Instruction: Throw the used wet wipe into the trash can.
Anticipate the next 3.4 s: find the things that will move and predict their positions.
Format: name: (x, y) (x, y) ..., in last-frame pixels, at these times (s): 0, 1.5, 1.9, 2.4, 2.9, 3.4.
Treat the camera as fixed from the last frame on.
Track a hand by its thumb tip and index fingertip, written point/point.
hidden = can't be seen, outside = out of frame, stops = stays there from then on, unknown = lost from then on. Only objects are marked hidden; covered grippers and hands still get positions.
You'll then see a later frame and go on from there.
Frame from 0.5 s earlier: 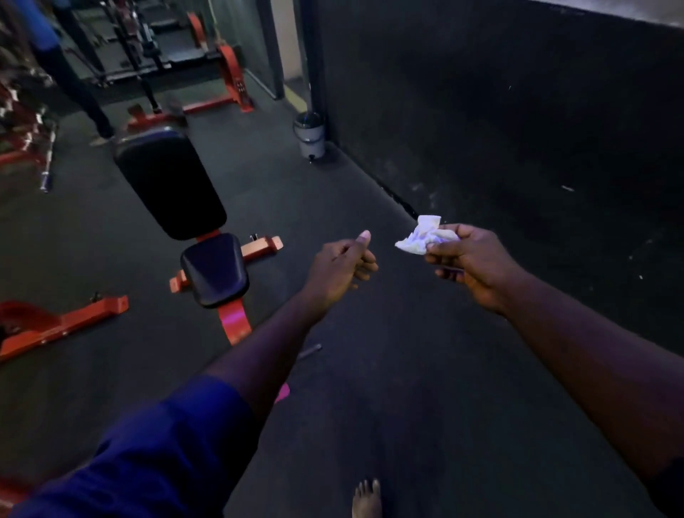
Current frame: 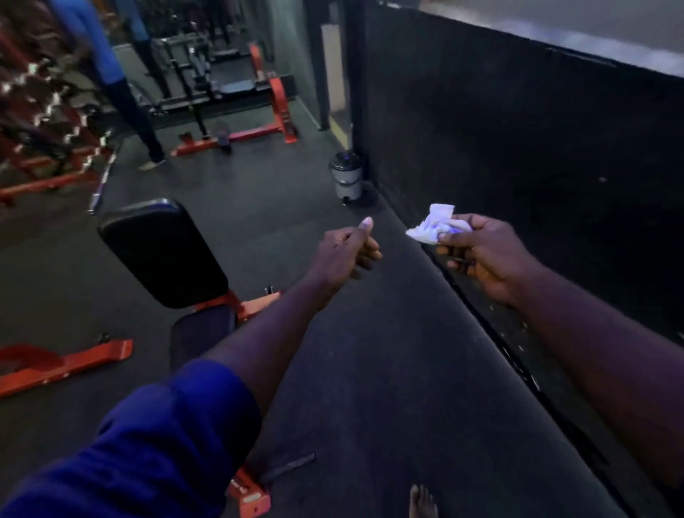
crumpled white wet wipe: (437, 226) (354, 65) (342, 65) (333, 69) (342, 76) (345, 99)
left hand: (368, 218)/(374, 249) (330, 69)/(334, 79) (324, 65)/(327, 73) (318, 60)/(319, 66) (322, 66)/(324, 74) (326, 80)/(327, 85)
right hand: (438, 237)/(440, 222) (354, 68)/(354, 66) (342, 66)/(343, 66) (333, 70)/(334, 70) (342, 77)/(343, 76) (344, 101)/(346, 99)

